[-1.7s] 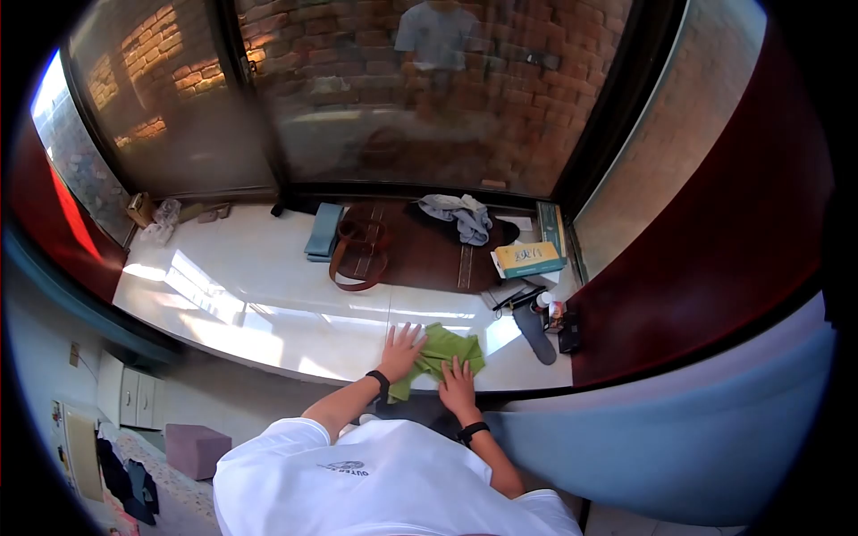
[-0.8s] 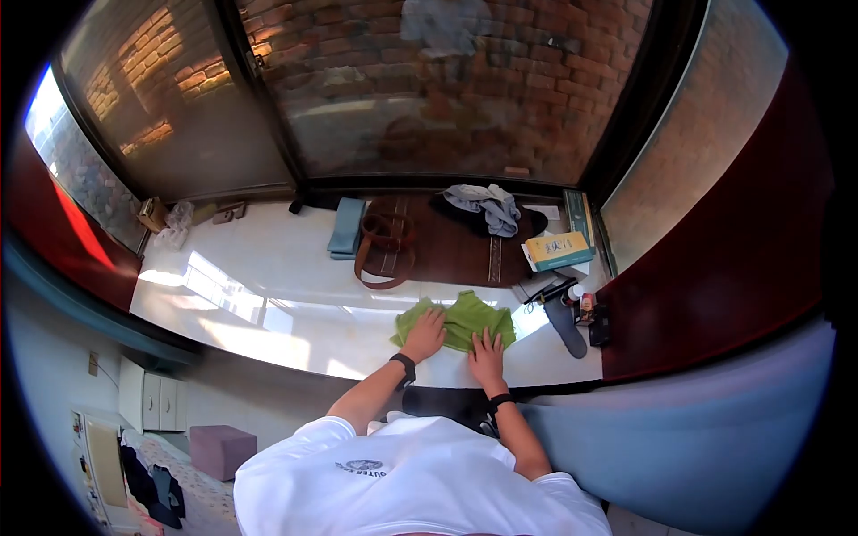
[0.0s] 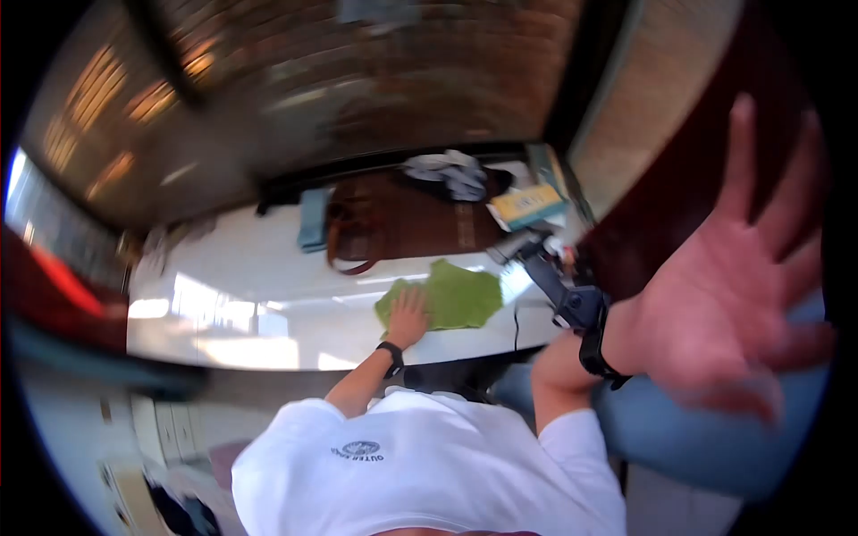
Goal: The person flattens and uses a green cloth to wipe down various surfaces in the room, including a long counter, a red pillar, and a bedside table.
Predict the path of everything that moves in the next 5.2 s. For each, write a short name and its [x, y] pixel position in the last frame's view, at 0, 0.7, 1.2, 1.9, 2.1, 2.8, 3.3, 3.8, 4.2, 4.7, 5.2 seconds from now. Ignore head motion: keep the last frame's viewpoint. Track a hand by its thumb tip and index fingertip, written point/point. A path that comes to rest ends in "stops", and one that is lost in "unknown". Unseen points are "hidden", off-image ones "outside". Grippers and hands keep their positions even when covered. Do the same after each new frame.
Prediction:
green cloth: [442, 297] [444, 299] [446, 300] [448, 301] [441, 304] [424, 299] [440, 293] [474, 341] [658, 284] [734, 254] [764, 198]
left hand: [428, 318]/[426, 294] [423, 321]/[423, 295] [423, 321]/[422, 295] [429, 323]/[427, 298] [421, 324]/[421, 298] [421, 318]/[413, 294] [440, 317]/[433, 291] [468, 362]/[471, 342] [642, 302]/[661, 271] [722, 276]/[739, 235] [741, 192]/[747, 149]

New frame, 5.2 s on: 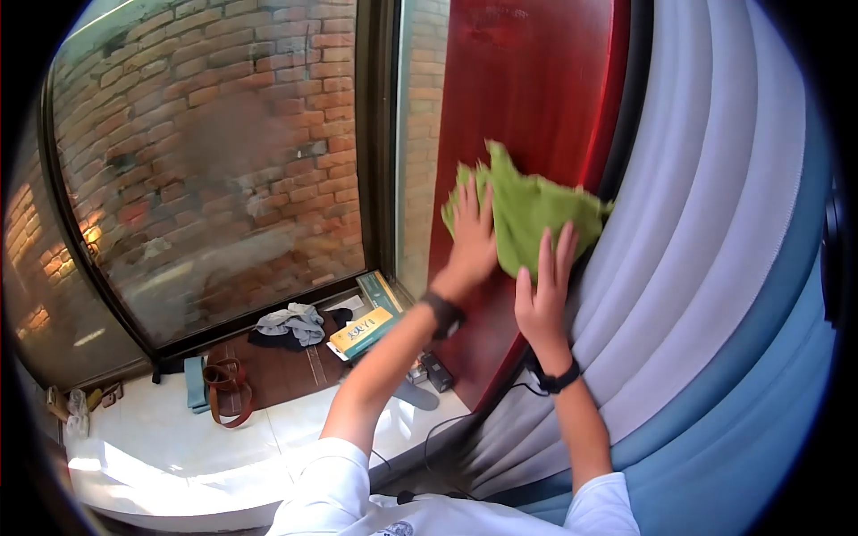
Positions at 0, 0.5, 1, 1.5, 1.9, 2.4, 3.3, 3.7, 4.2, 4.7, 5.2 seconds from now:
green cloth: [523, 212] [546, 115] [558, 103] [545, 159] [539, 174] [413, 417] [307, 452] [296, 455] [285, 444] [289, 447] [297, 460]
left hand: [506, 223]/[492, 183] [526, 119]/[521, 73] [547, 100]/[548, 56] [529, 167]/[536, 113] [516, 169]/[497, 131] [400, 438]/[395, 413] unknown
right hand: [527, 270]/[546, 230] [561, 181]/[580, 134] [588, 165]/[595, 123] [567, 213]/[573, 173] [548, 236]/[552, 202] [425, 439]/[423, 419] [327, 453]/[319, 439] [324, 478]/[312, 462] [312, 453]/[313, 434] [310, 455]/[311, 436] [326, 457]/[327, 447]

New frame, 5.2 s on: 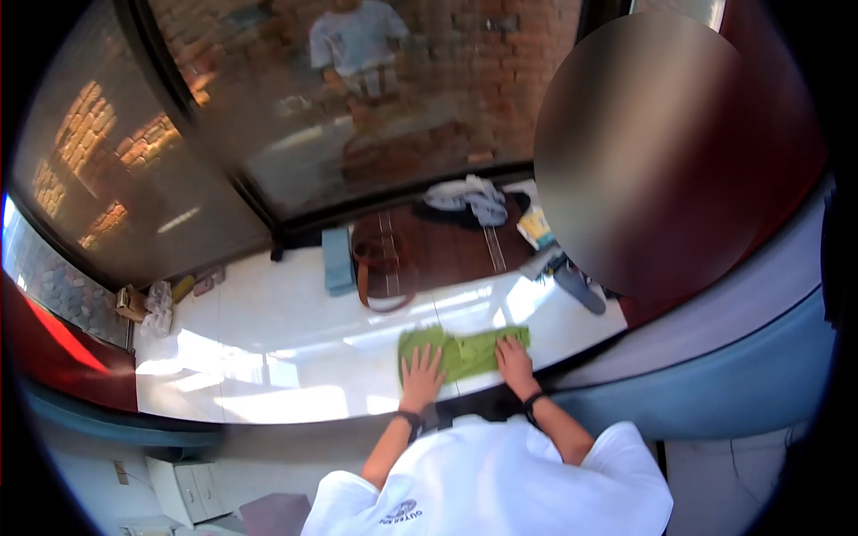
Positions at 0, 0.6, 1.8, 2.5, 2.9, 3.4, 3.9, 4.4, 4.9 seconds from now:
green cloth: [461, 354] [459, 349] [471, 351] [485, 345] [511, 352] [508, 343] [509, 351] [502, 338] [524, 323]
left hand: [444, 374]/[438, 349] [444, 370]/[438, 346] [451, 374]/[437, 353] [475, 368]/[464, 348] [498, 379]/[491, 356] [494, 366]/[484, 344] [495, 372]/[486, 351] [494, 366]/[484, 345] [511, 347]/[504, 327]
right hand: [497, 352]/[500, 341] [503, 340]/[507, 333] [511, 316]/[513, 315] [534, 306]/[537, 305] [554, 314]/[553, 305] [530, 357]/[525, 338] [531, 363]/[528, 344] [528, 358]/[521, 341] [539, 339]/[543, 324]

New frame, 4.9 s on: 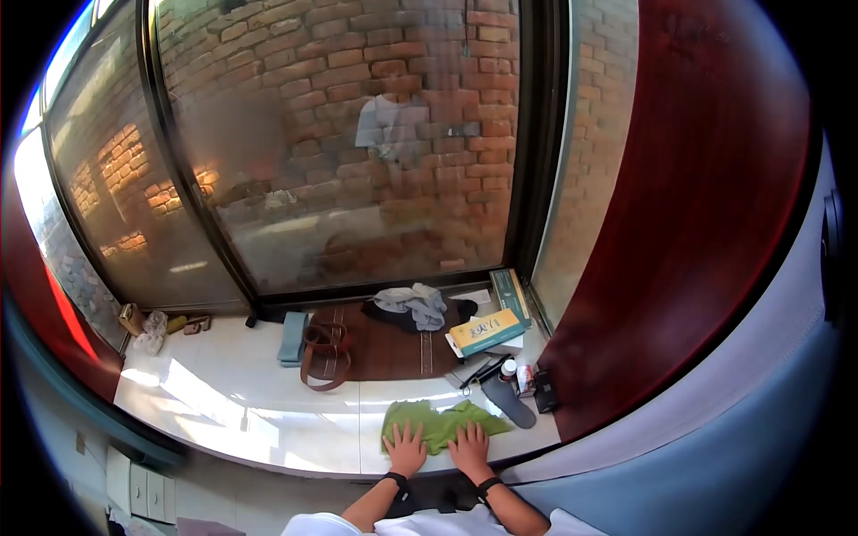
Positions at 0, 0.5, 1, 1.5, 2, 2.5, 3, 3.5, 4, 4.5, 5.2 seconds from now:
green cloth: [441, 425] [404, 439] [345, 442] [325, 446] [250, 421] [232, 433] [315, 444] [318, 445] [347, 429] [388, 407] [359, 416]
left hand: [425, 445]/[420, 425] [382, 458]/[377, 440] [334, 465]/[323, 448] [311, 467]/[304, 448] [243, 449]/[234, 421] [224, 445]/[214, 418] [297, 462]/[290, 444] [309, 462]/[298, 439] [344, 456]/[333, 432] [384, 438]/[368, 417] [348, 434]/[330, 416]
right hand: [453, 442]/[459, 429] [428, 451]/[429, 440] [365, 458]/[360, 438] [338, 463]/[340, 445] [270, 443]/[272, 414] [252, 450]/[246, 429] [336, 468]/[334, 451] [332, 474]/[328, 456] [349, 454]/[349, 439] [390, 430]/[392, 413] [370, 455]/[368, 436]

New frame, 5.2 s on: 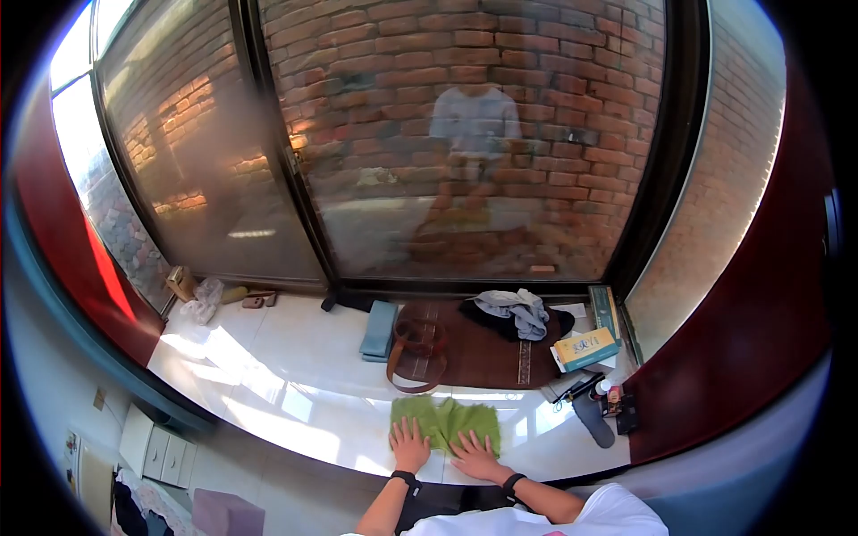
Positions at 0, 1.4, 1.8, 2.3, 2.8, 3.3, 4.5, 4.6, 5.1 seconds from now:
green cloth: [445, 422] [328, 428] [337, 441] [344, 441] [357, 438] [383, 424] [286, 404] [278, 406] [283, 398]
left hand: [428, 439]/[412, 419] [312, 442]/[298, 425] [320, 459]/[308, 440] [335, 457]/[322, 435] [344, 461]/[333, 438] [371, 451]/[363, 427] [271, 416]/[261, 399] [266, 421]/[257, 402] [269, 412]/[267, 393]
right hand: [451, 464]/[450, 443] [336, 464]/[336, 445] [349, 472]/[344, 454] [356, 475]/[350, 458] [366, 469]/[361, 452] [380, 459]/[383, 443] [291, 424]/[298, 408] [279, 433]/[283, 415] [280, 421]/[293, 406]

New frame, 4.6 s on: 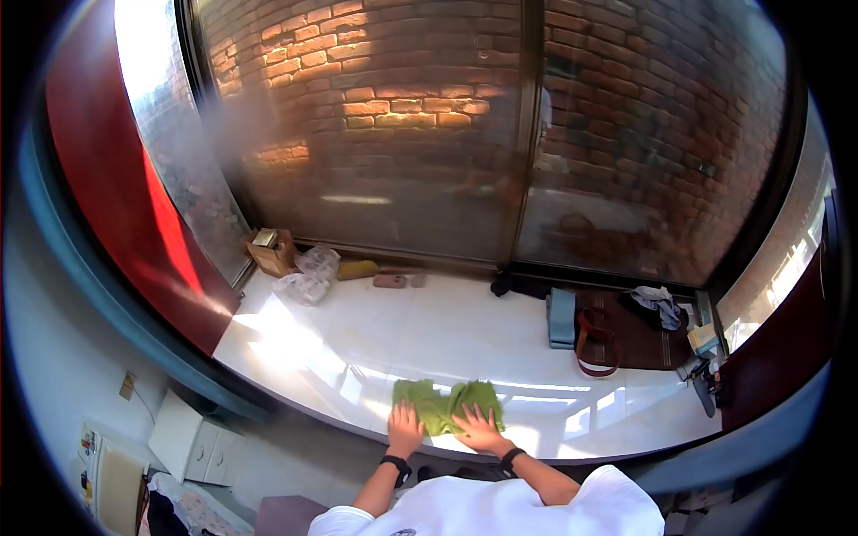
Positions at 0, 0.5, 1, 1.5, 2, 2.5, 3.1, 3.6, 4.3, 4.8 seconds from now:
green cloth: [446, 405] [456, 396] [435, 413] [441, 420] [465, 404] [515, 397] [531, 404] [539, 405] [530, 401] [528, 418]
left hand: [424, 424]/[412, 403] [430, 413]/[426, 391] [408, 428]/[404, 406] [418, 438]/[410, 415] [447, 422]/[441, 400] [489, 417]/[482, 397] [509, 433]/[505, 413] [510, 431]/[508, 410] [499, 431]/[495, 412] [502, 443]/[497, 426]
right hand: [455, 436]/[453, 415] [462, 423]/[471, 403] [450, 442]/[449, 424] [454, 449]/[450, 433] [471, 442]/[469, 424] [532, 424]/[529, 407] [548, 425]/[544, 408] [557, 431]/[552, 415] [547, 423]/[542, 405] [546, 443]/[537, 426]

